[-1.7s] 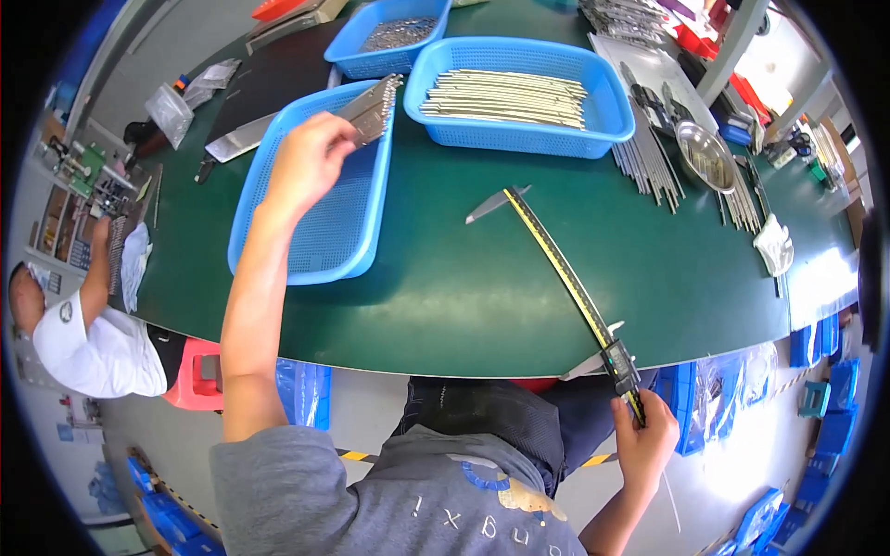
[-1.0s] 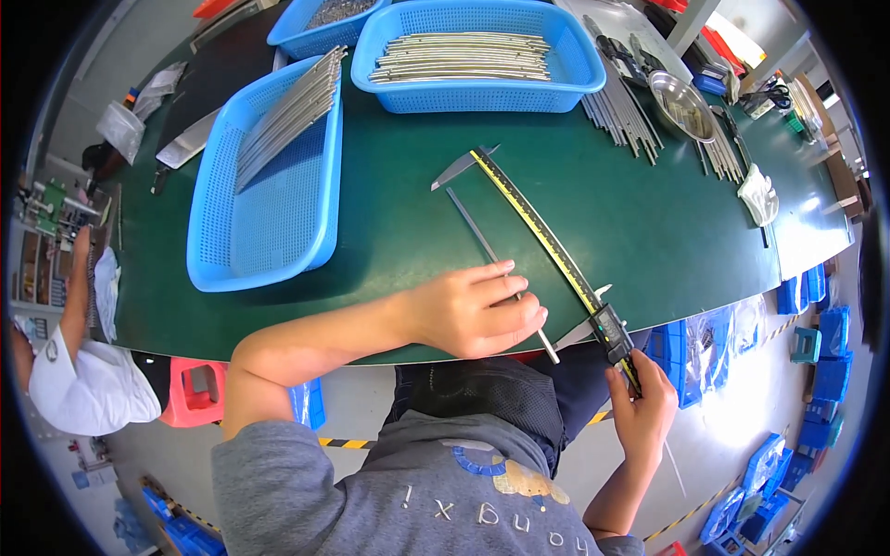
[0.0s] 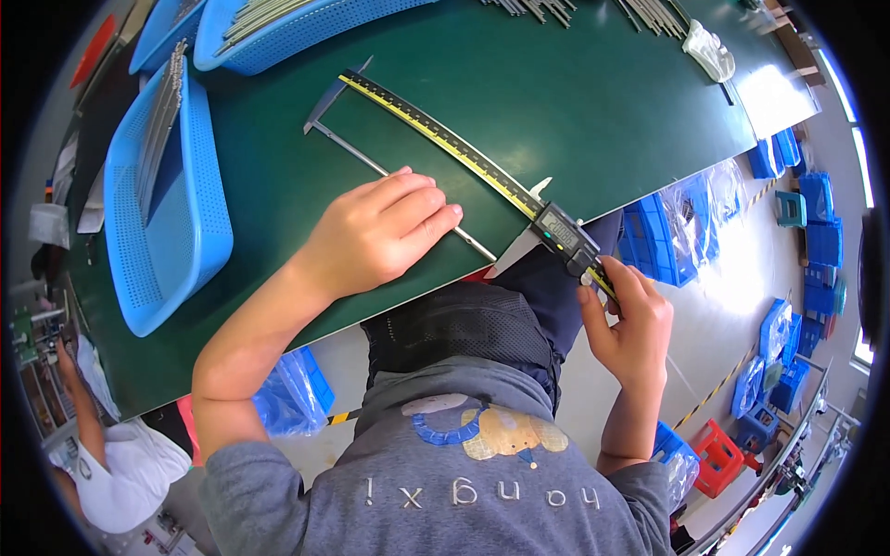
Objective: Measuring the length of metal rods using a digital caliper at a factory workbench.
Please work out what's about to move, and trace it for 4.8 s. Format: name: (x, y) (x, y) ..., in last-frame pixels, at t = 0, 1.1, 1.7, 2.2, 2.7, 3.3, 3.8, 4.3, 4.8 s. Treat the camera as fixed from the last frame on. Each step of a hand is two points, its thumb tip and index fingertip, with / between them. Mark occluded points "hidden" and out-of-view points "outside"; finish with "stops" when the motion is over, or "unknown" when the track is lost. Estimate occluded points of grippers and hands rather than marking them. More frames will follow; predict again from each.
digital caliper: (480, 167) (493, 180) (497, 159) (488, 158) (491, 157) (492, 160) (477, 163) (480, 164) (481, 176)
thin metal rod: (403, 189) (388, 104) hidden hidden hidden hidden hidden hidden hidden
thin metal rod: hidden hidden hidden (142, 122) (418, 195) (413, 192) (404, 186) stops
left hand: (426, 225)/(454, 211) (398, 122)/(436, 96) (226, 53)/(232, 42) (158, 126)/(152, 111) (455, 252)/(461, 236) (448, 242)/(466, 228) (434, 229)/(458, 212) (429, 231)/(451, 214) (427, 222)/(450, 203)
right hand: (578, 289)/(599, 264) (573, 283)/(597, 269) (589, 270)/(608, 258) (581, 267)/(600, 251) (586, 272)/(606, 253) (586, 274)/(606, 256) (578, 281)/(603, 268) (571, 279)/(603, 272) (560, 280)/(595, 274)

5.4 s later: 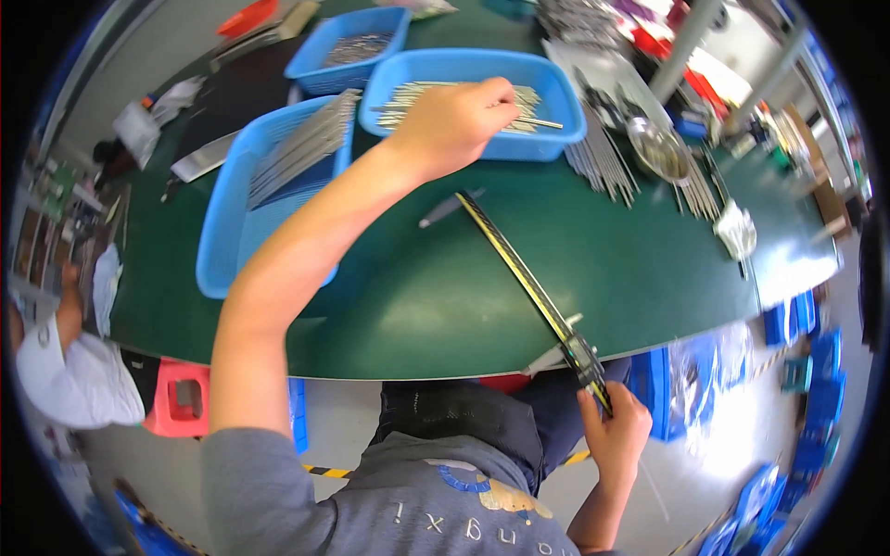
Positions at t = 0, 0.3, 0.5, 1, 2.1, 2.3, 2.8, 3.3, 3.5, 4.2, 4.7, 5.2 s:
thin metal rod: hidden hidden hidden (318, 128) (491, 293) (492, 294) (486, 291) (480, 289) (479, 291) (478, 290) (477, 287) (491, 289)
left hand: (496, 126)/(510, 121) (462, 123)/(458, 121) (339, 151)/(331, 145) (337, 142)/(346, 127) (507, 332)/(512, 322) (506, 329)/(510, 322) (489, 322)/(509, 314) (481, 320)/(505, 313) (479, 319)/(503, 312) (475, 309)/(503, 302) (474, 301)/(495, 288) (498, 315)/(510, 308)

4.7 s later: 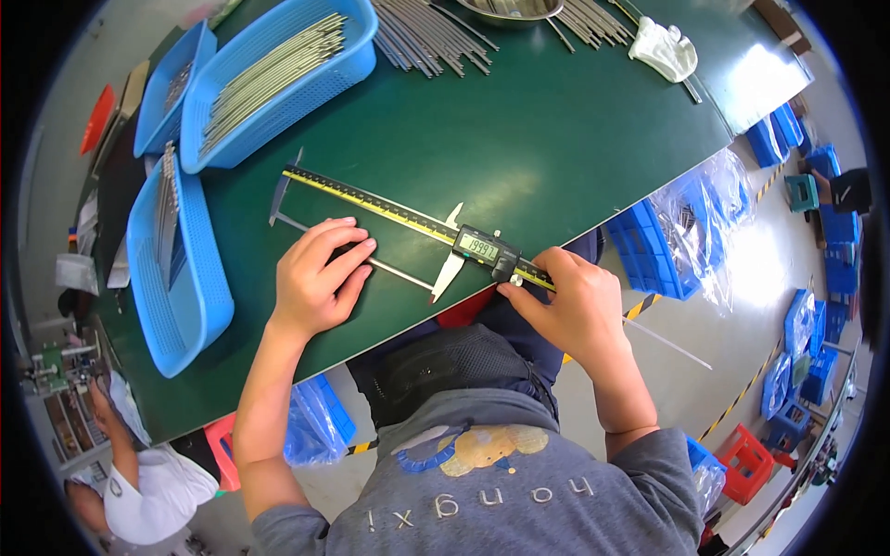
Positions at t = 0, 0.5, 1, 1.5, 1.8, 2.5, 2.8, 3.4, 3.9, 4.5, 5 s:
digital caliper: (414, 221) (435, 213) (471, 203) (466, 198) (452, 211) (441, 225) (435, 228) (419, 231) (425, 227) (449, 210) (448, 214)
thin metal rod: (353, 252) (372, 244) (390, 239) (389, 236) (372, 245) (365, 253) (358, 254) (354, 254) (343, 247) hidden hidden
left hand: (362, 265)/(369, 244) (392, 266)/(400, 254) (413, 272)/(407, 272) (407, 270)/(412, 256) (393, 269)/(395, 261) (384, 272)/(386, 264) (378, 277)/(387, 263) (372, 274)/(387, 259) (373, 273)/(385, 258) (209, 166)/(207, 152) (174, 230)/(170, 227)
right hand: (506, 289)/(541, 277) (525, 291)/(548, 272) (559, 302)/(577, 282) (563, 301)/(577, 275) (554, 307)/(569, 284) (530, 322)/(556, 308) (520, 321)/(548, 306) (499, 320)/(531, 303) (514, 316)/(534, 301) (542, 305)/(562, 291) (545, 303)/(561, 284)

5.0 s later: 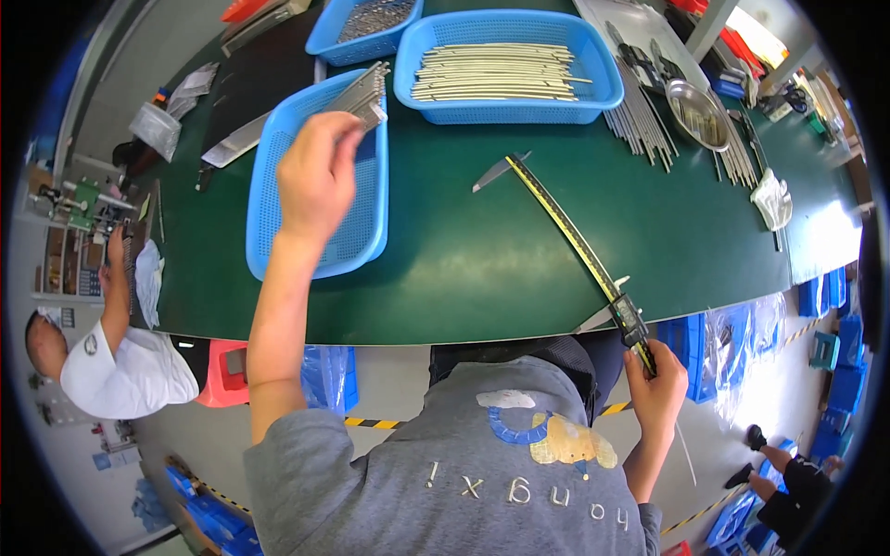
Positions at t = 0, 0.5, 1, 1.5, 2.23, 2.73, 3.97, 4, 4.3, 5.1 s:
digital caliper: (585, 254) (588, 257) (586, 257) (579, 250) (573, 261) (573, 255) (575, 235) (578, 232) (595, 224) (588, 245)
thin metal rod: (338, 136) (531, 266) (530, 259) (524, 251) (519, 255) (519, 247) (535, 58) (535, 58) hidden hidden
left hand: (368, 140)/(366, 134) (540, 308)/(546, 303) (541, 297)/(544, 292) (529, 286)/(542, 280) (524, 283)/(535, 277) (522, 274)/(535, 269) (578, 69)/(584, 61) (531, 52)/(534, 44) (355, 149)/(354, 141) (530, 273)/(544, 269)
right hand: (631, 354)/(646, 344) (627, 358)/(648, 349) (627, 359)/(647, 348) (622, 360)/(641, 348) (608, 357)/(627, 358) (605, 352)/(626, 348) (614, 313)/(638, 285) (619, 315)/(643, 287) (640, 313)/(661, 286) (628, 341)/(649, 317)

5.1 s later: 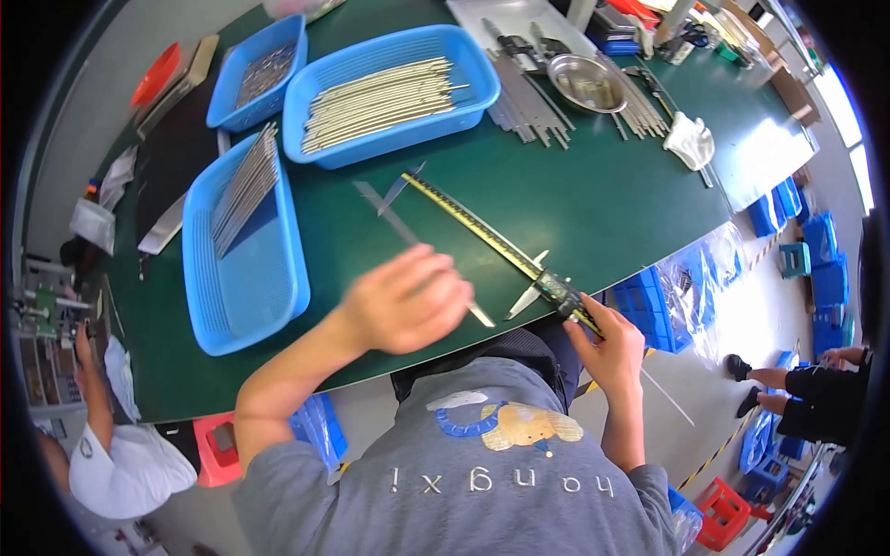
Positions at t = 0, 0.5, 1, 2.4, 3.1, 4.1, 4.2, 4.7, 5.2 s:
digital caliper: (503, 246) (508, 245) (509, 244) (496, 251) (491, 254) (482, 238) (481, 234) (478, 236) (474, 242)
thin metal rod: (426, 253) (446, 265) (449, 264) (442, 259) (438, 260) (367, 99) hidden hidden hidden
left hand: (442, 292)/(452, 287) (471, 302)/(482, 294) (474, 300)/(483, 294) (464, 293)/(474, 283) (456, 285)/(473, 271) (393, 93)/(398, 84) (410, 95)/(415, 84) (444, 112)/(443, 103) (401, 134)/(393, 126)
right hand: (568, 325)/(584, 296) (574, 328)/(588, 300) (576, 327)/(590, 300) (561, 334)/(579, 326) (549, 336)/(573, 326) (553, 303)/(576, 299) stops

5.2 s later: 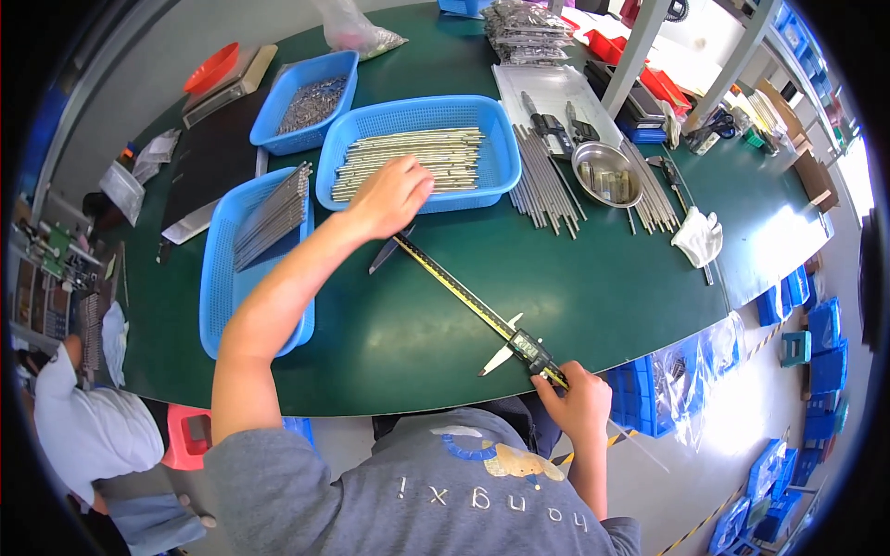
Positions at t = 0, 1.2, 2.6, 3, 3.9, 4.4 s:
digital caliper: (478, 307) (495, 295) (503, 316) (498, 317) (490, 324) (488, 324)
thin metal rod: hidden (275, 237) (443, 323) (444, 323) (438, 324) (435, 323)
left hand: (432, 193)/(426, 183) (286, 243)/(279, 236) (450, 347)/(461, 342) (449, 347)/(459, 341) (432, 337)/(451, 336) (434, 337)/(447, 334)
right hand: (536, 379)/(561, 379) (553, 371)/(576, 373) (554, 400)/(572, 373) (552, 403)/(568, 375) (540, 411)/(558, 408) (535, 406)/(556, 408)

